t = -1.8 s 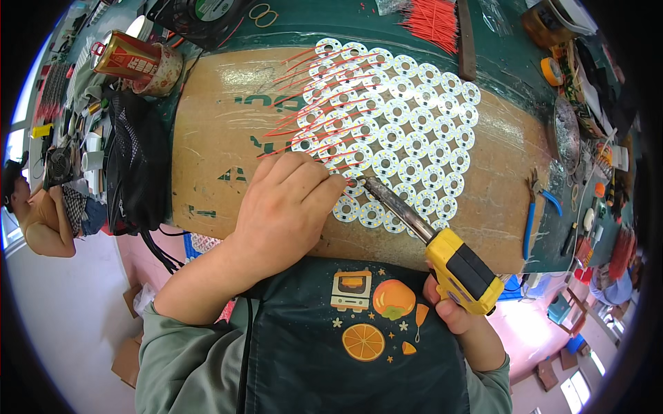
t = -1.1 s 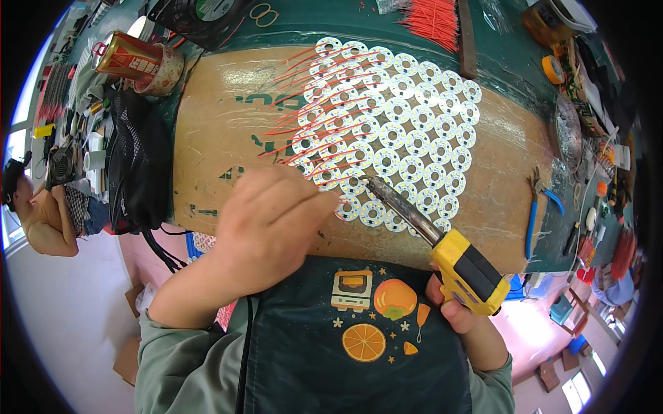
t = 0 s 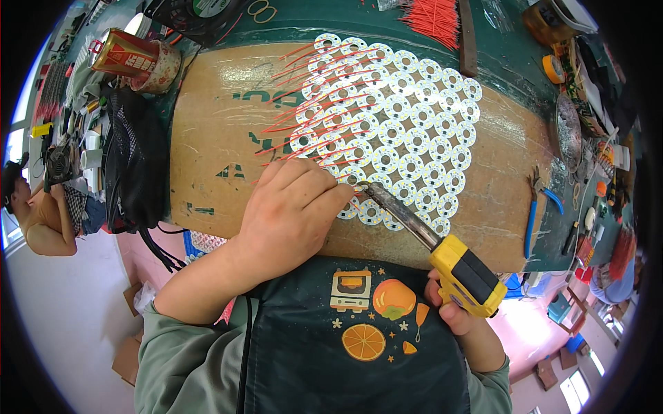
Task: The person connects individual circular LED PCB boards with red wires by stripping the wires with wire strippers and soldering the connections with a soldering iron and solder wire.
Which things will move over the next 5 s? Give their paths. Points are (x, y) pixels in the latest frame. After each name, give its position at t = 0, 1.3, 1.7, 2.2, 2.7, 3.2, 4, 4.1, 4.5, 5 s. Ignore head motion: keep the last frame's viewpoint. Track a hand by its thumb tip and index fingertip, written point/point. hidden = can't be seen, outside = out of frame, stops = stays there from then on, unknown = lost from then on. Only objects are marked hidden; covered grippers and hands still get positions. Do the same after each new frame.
yellow soldering gun: (452, 256) (443, 266) (442, 266) (452, 270) (447, 275) (445, 273) (457, 269) (457, 269) (452, 267) (450, 266)
small bunch of red wires: (353, 194) (345, 209) (344, 211) (344, 215) (349, 213) (349, 215) (331, 211) (342, 217) (353, 199) (353, 200)
left hand: (331, 204)/(348, 191) (322, 219)/(339, 207) (320, 218)/(336, 206) (322, 222)/(339, 210) (322, 229)/(342, 217) (323, 229)/(341, 216) (310, 216)/(327, 203) (319, 220)/(337, 208) (329, 213)/(347, 203) (329, 212)/(347, 202)
right hand: (436, 316)/(429, 274) (427, 314)/(435, 308) (425, 311)/(430, 305) (432, 317)/(438, 308) (428, 321)/(436, 313) (427, 322)/(431, 304) (440, 316)/(438, 305) stops

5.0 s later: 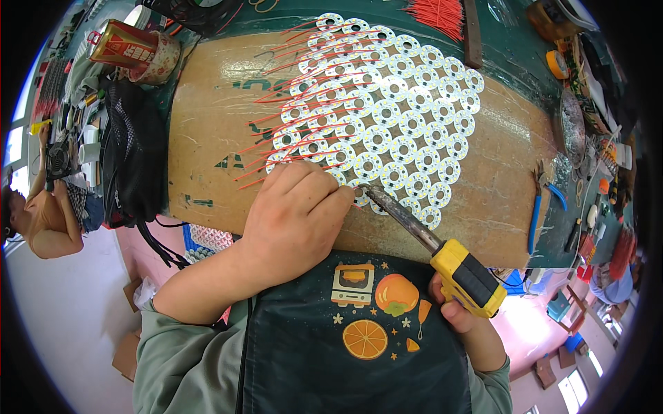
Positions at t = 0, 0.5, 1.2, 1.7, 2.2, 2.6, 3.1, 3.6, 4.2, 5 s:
yellow soldering gun: (453, 260) (461, 267) (457, 273) (454, 275) (457, 273) (497, 250) (514, 210) (506, 207) stops
left hand: (330, 203)/(349, 192) (332, 204)/(351, 191) (329, 218)/(354, 200) (329, 217)/(352, 203) (329, 217)/(351, 203) (341, 208)/(354, 192) (410, 19)/(424, 9) (425, 13)/(427, 8) (423, 13)/(417, 8) (370, 14)/(365, 14)
right hand: (433, 306)/(442, 301) (441, 313)/(443, 303) (437, 320)/(430, 286) (436, 320)/(426, 284) (436, 318)/(428, 288) (469, 305)/(468, 255) (492, 267)/(484, 210) (486, 267)/(478, 210) stops

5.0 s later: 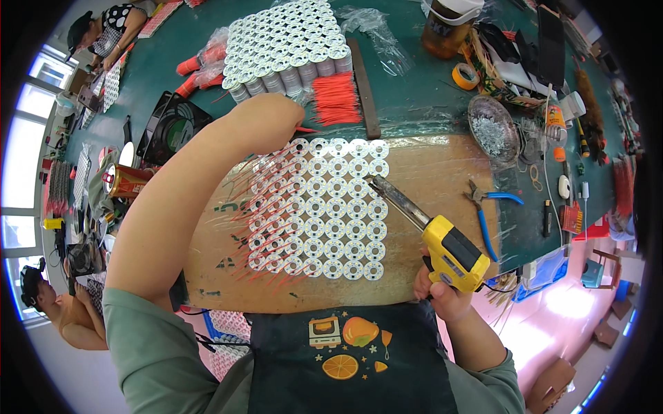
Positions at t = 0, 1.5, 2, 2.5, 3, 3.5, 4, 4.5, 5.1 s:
yellow soldering gun: (440, 234) (446, 230) (448, 228) (441, 243) (411, 288) (416, 283) (419, 282) (426, 289) (425, 293)
small bunch of red wires: (306, 129) hidden hidden (319, 218) (314, 253) (316, 251) (316, 251) (314, 257) (321, 259)
left hand: (291, 125)/(289, 124) (268, 114)/(264, 114) (275, 122)/(273, 119) (291, 231)/(301, 214) (298, 268)/(303, 251) (297, 265)/(303, 252) (297, 265)/(303, 252) (294, 268)/(300, 252) (301, 274)/(309, 258)
right hand: (432, 292)/(422, 245) (438, 290)/(425, 242) (440, 286)/(426, 240) (431, 307)/(422, 256) (400, 337)/(400, 319) (403, 331)/(410, 323) (403, 331)/(409, 321) (413, 334)/(416, 324) (409, 339)/(418, 329)

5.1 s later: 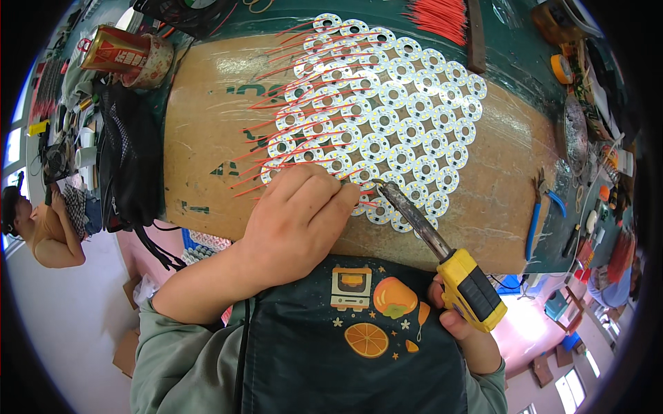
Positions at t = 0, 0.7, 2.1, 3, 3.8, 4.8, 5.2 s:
yellow soldering gun: (459, 269) (460, 268) (463, 230) (469, 233) (462, 243) (475, 240) (475, 239)
panel of white circular LED boards: (378, 121) (378, 121) (378, 121) (378, 121) (378, 121) (378, 121) (366, 140)
small bunch of red wires: (367, 195) (366, 195) (370, 153) (345, 165) (375, 163) (376, 167) (348, 190)
left hand: (331, 206)/(354, 189) (334, 207)/(353, 188) (342, 161)/(357, 149) (323, 169)/(339, 155) (349, 172)/(363, 163) (348, 168)/(364, 160) (325, 190)/(338, 180)
right hand: (431, 317)/(437, 305) (430, 317)/(437, 305) (433, 293)/(433, 259) (445, 299)/(444, 281) (435, 301)/(439, 283) (449, 304)/(444, 281) (450, 304)/(446, 283)

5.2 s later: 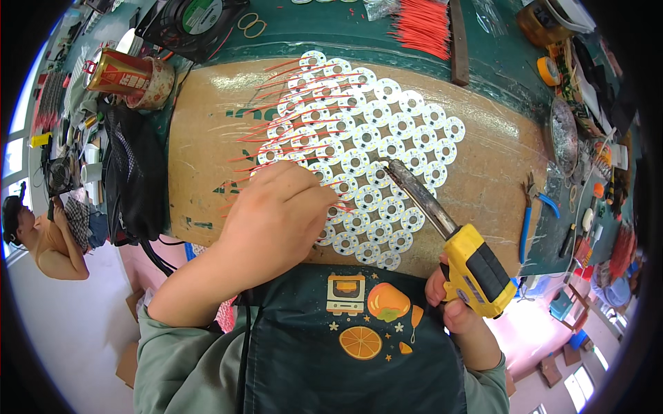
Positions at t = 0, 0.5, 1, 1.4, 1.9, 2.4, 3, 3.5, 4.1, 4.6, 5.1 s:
yellow soldering gun: (465, 245) (448, 236) (446, 233) (446, 233) (458, 233) (451, 247) (450, 245) (449, 244) (469, 230) (455, 209) (453, 210)
small bunch of red wires: (341, 205) (354, 169) (354, 171) (354, 171) (356, 170) (355, 171) (354, 169) (354, 170) (326, 167) (361, 134) (362, 134)
left hand: (320, 205)/(331, 196) (330, 172)/(343, 162) (330, 173)/(342, 163) (330, 173)/(340, 164) (332, 179)/(346, 160) (331, 183)/(346, 172) (330, 182)/(344, 172) (330, 181)/(343, 172) (300, 185)/(315, 174) (338, 149)/(348, 139) (337, 146)/(348, 139)
right hand: (443, 308)/(439, 288) (423, 297)/(424, 282) (421, 294)/(424, 286) (423, 303)/(423, 270) (440, 306)/(429, 245) (423, 311)/(428, 276) (423, 303)/(422, 270) (421, 302)/(421, 275) (448, 303)/(439, 238) (433, 282)/(432, 226) (430, 280)/(430, 235)

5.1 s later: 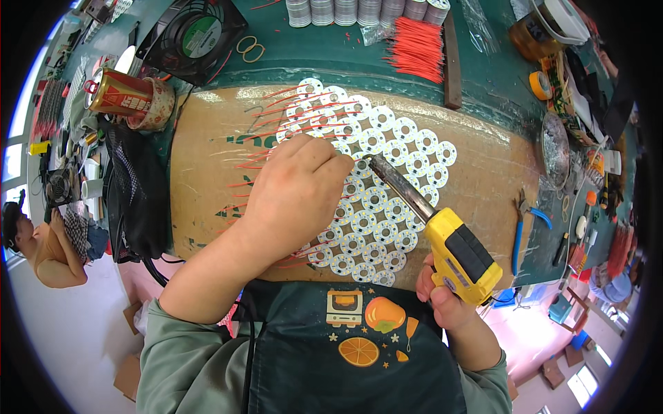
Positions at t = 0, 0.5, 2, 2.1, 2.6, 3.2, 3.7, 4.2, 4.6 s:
yellow soldering gun: (445, 229) (449, 231) (523, 206) (523, 206) (525, 205) (526, 208) (521, 211) (500, 221) (456, 243)
small bunch of red wires: hidden hidden hidden hidden hidden hidden (377, 107) (379, 153) (359, 180)
left hand: (334, 172)/(345, 165) (336, 172)/(346, 166) (396, 71)/(398, 62) (396, 71)/(398, 61) (395, 68)/(395, 62) (389, 61)/(390, 56) (356, 108)/(358, 99) (352, 162)/(362, 147) (331, 186)/(348, 174)
right hand: (425, 296)/(425, 253) (429, 297)/(424, 248) (523, 252)/(495, 216) (523, 251)/(496, 216) (524, 253)/(496, 216) (523, 257)/(495, 216) (512, 271)/(486, 221) (480, 287)/(466, 228) (433, 307)/(435, 280)

